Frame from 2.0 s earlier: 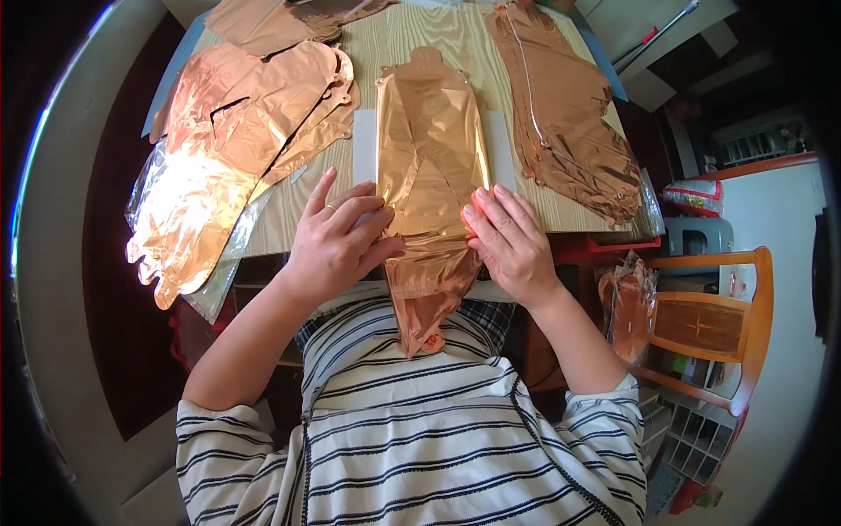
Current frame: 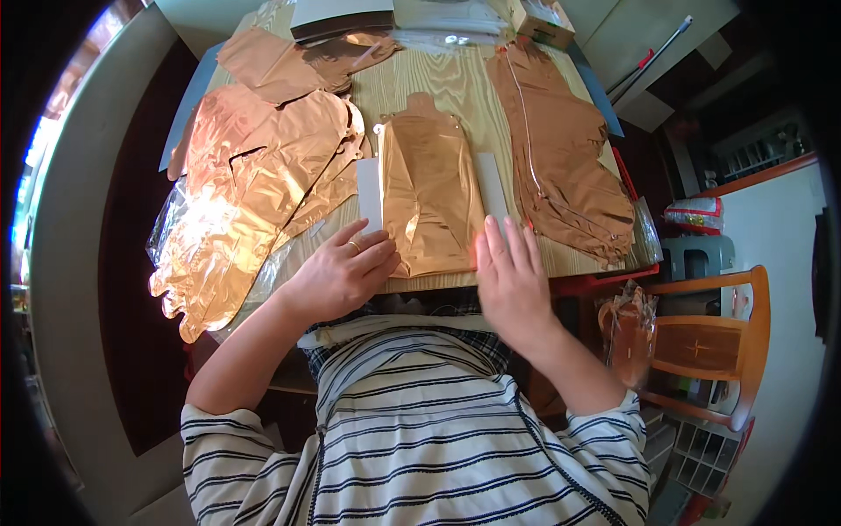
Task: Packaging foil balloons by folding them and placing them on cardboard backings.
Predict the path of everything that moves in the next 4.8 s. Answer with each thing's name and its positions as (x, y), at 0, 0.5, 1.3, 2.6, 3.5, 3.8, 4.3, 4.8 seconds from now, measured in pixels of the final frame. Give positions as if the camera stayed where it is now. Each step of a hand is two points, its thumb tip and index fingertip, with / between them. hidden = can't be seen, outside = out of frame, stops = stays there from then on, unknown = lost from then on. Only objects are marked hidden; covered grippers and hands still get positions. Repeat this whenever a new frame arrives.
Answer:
rose-gold foil balloon: (428, 195) (433, 185) (436, 174) (440, 200) (440, 188) (440, 167) (437, 181) (435, 181)
left hand: (379, 275)/(393, 257) (397, 267)/(415, 238) (423, 249)/(435, 203) (371, 301)/(392, 280) (431, 163)/(440, 124) (419, 249)/(423, 204) (414, 275)/(412, 231) (416, 275)/(412, 234)
right hand: (480, 271)/(475, 237) (422, 303)/(398, 262) (430, 304)/(403, 264) (491, 519)/outside (415, 319)/(405, 266) (441, 292)/(449, 245) (484, 223)/(498, 234) (491, 230)/(500, 234)

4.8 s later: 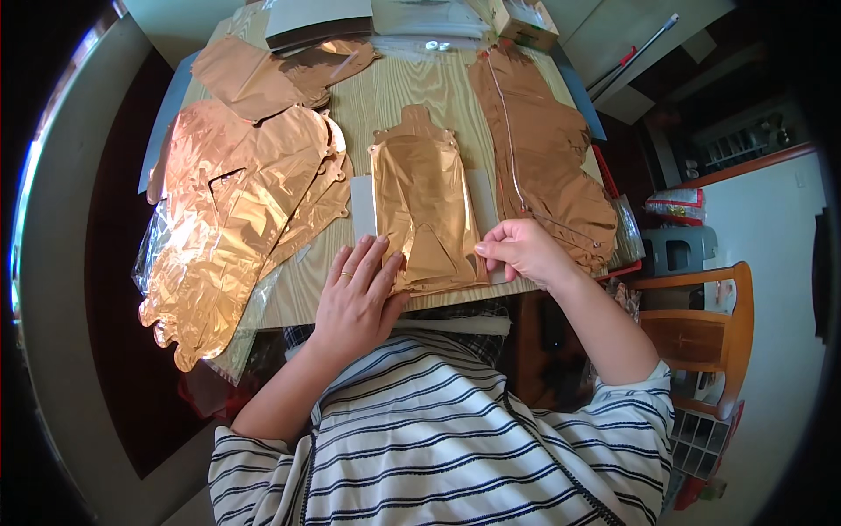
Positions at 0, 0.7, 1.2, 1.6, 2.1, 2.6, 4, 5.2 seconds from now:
rose-gold foil balloon: (420, 206) (423, 214) (427, 229) (423, 229) (421, 220) (425, 229) (404, 228) (413, 270)
grey cardboard backing sheet: (482, 204) (482, 204) (482, 204) (482, 204) (482, 204) (482, 204) (502, 226) (357, 342)
left hand: (403, 296)/(398, 256) (397, 307)/(400, 260) (389, 317)/(397, 270) (381, 310)/(397, 271) (373, 325)/(397, 276) (445, 246)/(463, 200) (404, 305)/(411, 262) (329, 280)/(300, 225)
right hand: (475, 247)/(484, 249) (470, 296)/(465, 263) (471, 296)/(466, 273) (448, 317)/(442, 283) (431, 308)/(417, 278) (416, 313)/(404, 276) (545, 254)/(536, 254) (491, 322)/(481, 311)

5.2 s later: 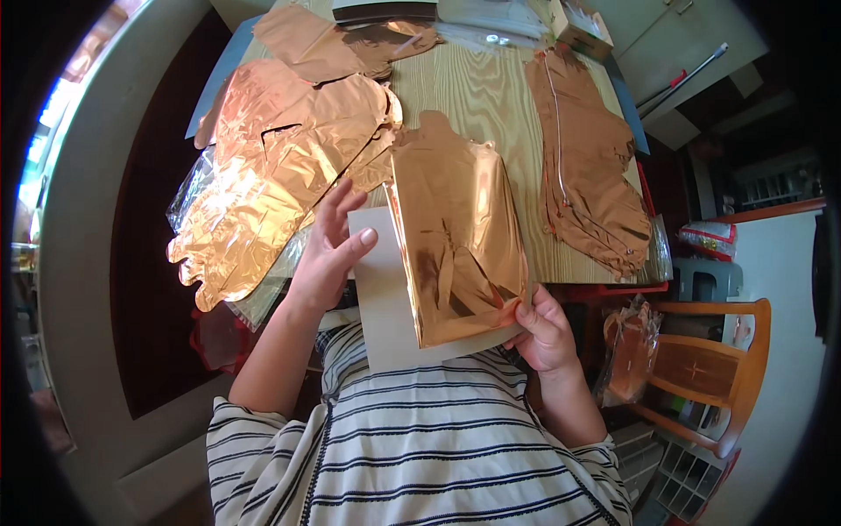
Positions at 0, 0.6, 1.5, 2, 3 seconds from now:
rose-gold foil balloon: (456, 237) (463, 259) (470, 257) (466, 359) (481, 251)
grey cardboard backing sheet: (390, 296) (390, 315) (392, 321) (388, 352) (460, 307)
left hand: (372, 234)/(348, 183) (420, 283)/(397, 199) (404, 285)/(419, 257) (402, 327)/(398, 313) (466, 274)/(473, 211)
right hand: (521, 304)/(513, 293) (512, 282)/(514, 242) (518, 295)/(520, 264) (534, 334)/(534, 322) (526, 232)/(548, 224)

